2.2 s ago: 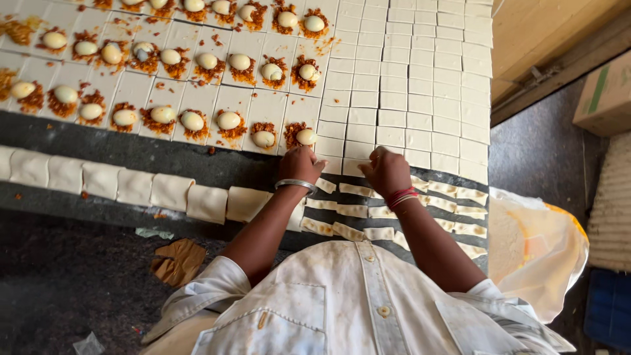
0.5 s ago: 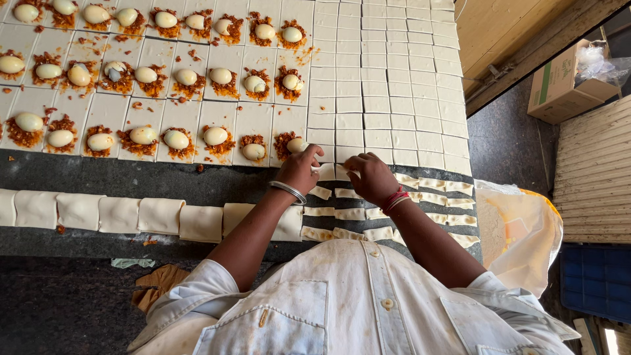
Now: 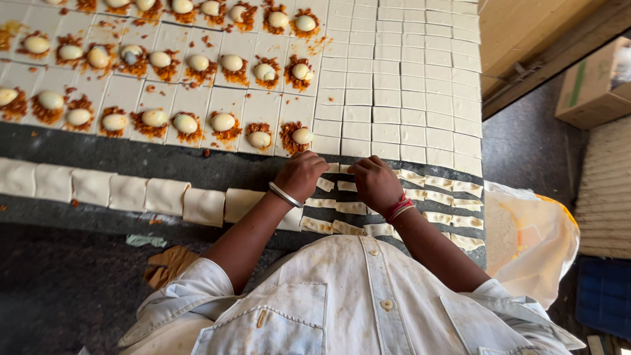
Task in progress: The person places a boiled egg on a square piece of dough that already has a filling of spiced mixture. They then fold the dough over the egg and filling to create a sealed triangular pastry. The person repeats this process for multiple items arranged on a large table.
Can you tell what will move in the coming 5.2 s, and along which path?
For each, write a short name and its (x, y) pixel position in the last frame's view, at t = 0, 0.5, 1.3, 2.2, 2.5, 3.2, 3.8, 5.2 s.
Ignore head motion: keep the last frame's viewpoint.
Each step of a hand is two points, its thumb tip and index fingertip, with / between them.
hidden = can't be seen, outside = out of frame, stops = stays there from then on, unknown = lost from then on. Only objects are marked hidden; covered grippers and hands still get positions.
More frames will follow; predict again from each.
dough rectangle with filling: (296, 122) (296, 122) (296, 122) (289, 139) (287, 139) (290, 150) (279, 144) (279, 144)
dough rectangle with filling: (259, 122) (259, 122) (259, 122) (259, 122) (259, 122) (259, 122) (253, 132) (228, 131)
boiled egg: (303, 136) (303, 136) (290, 139) (282, 147) (282, 147) hidden hidden hidden
left hand: (318, 169)/(326, 167) (324, 178)/(329, 168) (230, 128)/(231, 122) (274, 108)/(267, 104) (284, 128)/(279, 119) (289, 161)/(274, 119) (241, 108)/(234, 103) (223, 124)/(228, 120)
right hand: (356, 176)/(350, 171) (366, 181)/(350, 165) (284, 139)/(281, 124) (295, 164)/(298, 147) (303, 182)/(304, 164) (318, 195)/(320, 178) (265, 175)/(268, 160) (225, 144)/(224, 127)

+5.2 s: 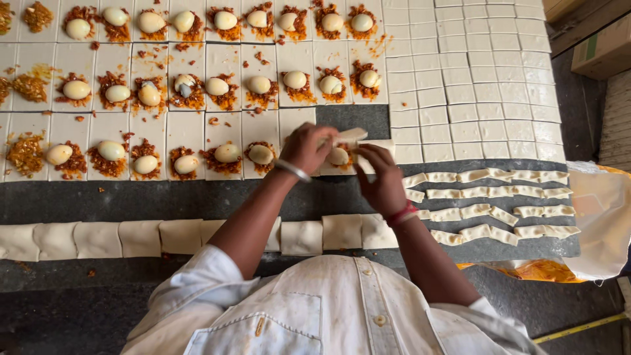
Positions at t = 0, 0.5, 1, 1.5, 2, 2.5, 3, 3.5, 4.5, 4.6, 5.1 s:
dough rectangle with filling: (340, 148) (370, 162) (365, 155) stops
dough rectangle with filling: (296, 133) (296, 133) (296, 133) (324, 145) (315, 141) (305, 125) (324, 157) stops
dough rectangle with filling: (260, 144) (260, 144) (260, 144) (260, 144) (260, 144) (260, 144) (260, 144) (260, 144) (303, 140) (304, 140) (296, 144)
boiled egg: hidden hidden (320, 145) (321, 156) (315, 161) hidden hidden hidden hidden hidden hidden
boiled egg: (260, 154) (260, 154) (260, 154) (260, 154) (260, 154) (260, 154) (260, 154) (276, 155) (309, 157) (311, 157) (305, 152)
left hand: (333, 141)/(336, 136) (357, 169)/(348, 133) (334, 173)/(324, 158) (311, 126)/(301, 117) (306, 119)/(298, 114) (305, 119)/(300, 100) (308, 175)/(308, 160) (330, 153)/(309, 104) (297, 121)/(288, 112) (298, 122)/(289, 114) (302, 119)/(295, 112)
right hand: (356, 165)/(356, 149) (447, 206)/(452, 190) (428, 221)/(428, 205) (330, 164)/(317, 150) (325, 170)/(323, 146) (307, 156)/(302, 139) (395, 185)/(397, 170) (409, 182)/(409, 166) (314, 169)/(294, 150) (314, 168)/(302, 145) (350, 214)/(355, 194)

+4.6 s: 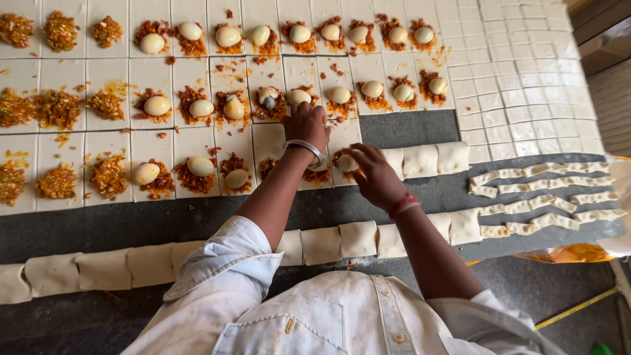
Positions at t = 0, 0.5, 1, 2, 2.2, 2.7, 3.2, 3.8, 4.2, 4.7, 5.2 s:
dough rectangle with filling: (345, 146) (341, 150) (328, 165) stops
dough rectangle with filling: (314, 158) (314, 158) (314, 158) (314, 158) (314, 158) (314, 158) (288, 130) (307, 146) (300, 146) (283, 171) (283, 169)
left hand: (331, 130)/(323, 123) (337, 127)/(330, 121) (322, 159)/(316, 143) (320, 167)/(304, 117) (334, 165)/(310, 123) (290, 122)/(284, 113) (289, 117)/(284, 114) (289, 123)/(288, 107) (284, 119)/(279, 111) (269, 182)/(268, 175) (275, 166)/(255, 131)
right hand: (358, 172)/(346, 151) (396, 212)/(400, 193) (411, 212)/(416, 194) (411, 208)/(411, 190) (411, 210)/(411, 193) (333, 184)/(328, 169) (308, 161)/(299, 147) (346, 198)/(346, 174) (365, 209)/(365, 188) (371, 213)/(373, 192) (358, 215)/(359, 195)

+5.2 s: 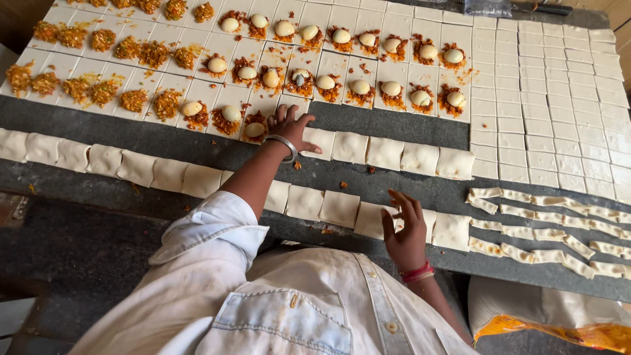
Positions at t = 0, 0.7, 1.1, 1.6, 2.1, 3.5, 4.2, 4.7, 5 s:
dough rectangle with filling: (290, 112) (290, 112) (293, 122) (302, 129) (315, 162) stops
dough rectangle with filling: (258, 116) (258, 116) (258, 116) (258, 116) (258, 116) (258, 116) (296, 146) (282, 159) (282, 159)
boiled egg: (314, 143) (314, 143) (294, 143) (290, 130) hidden hidden hidden hidden hidden
boiled egg: (254, 129) (254, 129) (254, 129) (254, 129) hidden (280, 153) (279, 143) hidden hidden
left hand: (319, 154)/(312, 119) (298, 120)/(293, 116) (299, 119)/(293, 109) (301, 121)/(295, 116) (295, 174)/(292, 165) (263, 113)/(261, 109) (288, 120)/(281, 114) (272, 187)/(277, 168) (286, 174)/(277, 132)
right hand: (383, 211)/(389, 191) (347, 188)/(341, 176) (304, 156)/(294, 144) (299, 149)/(299, 130) (358, 197)/(364, 180) (281, 161)/(279, 147) (282, 170)/(288, 146) (327, 209)/(334, 191) (334, 221)/(340, 202)

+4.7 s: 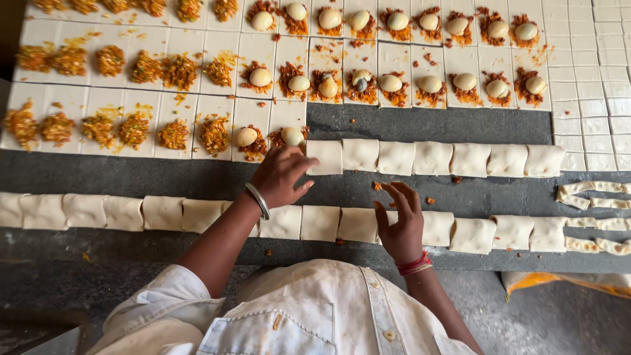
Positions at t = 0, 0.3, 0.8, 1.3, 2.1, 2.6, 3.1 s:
dough rectangle with filling: (288, 126) (288, 126) (288, 126) (288, 126) (268, 121) (266, 132) (257, 141)
boiled egg: (292, 136) (292, 136) (292, 136) (292, 136) (272, 137) (274, 140) hidden
left hand: (310, 182)/(314, 162) (320, 164)/(307, 121) (312, 156)/(299, 114) (252, 111)/(244, 104) (265, 108)/(256, 98) (272, 115)/(264, 109) (263, 142)/(253, 127)
right hand: (375, 202)/(382, 183) (385, 214)/(390, 195) (397, 212)/(401, 196) (278, 142)/(274, 122) (267, 142)/(256, 123) (300, 181)/(295, 164) (320, 197)/(317, 178)

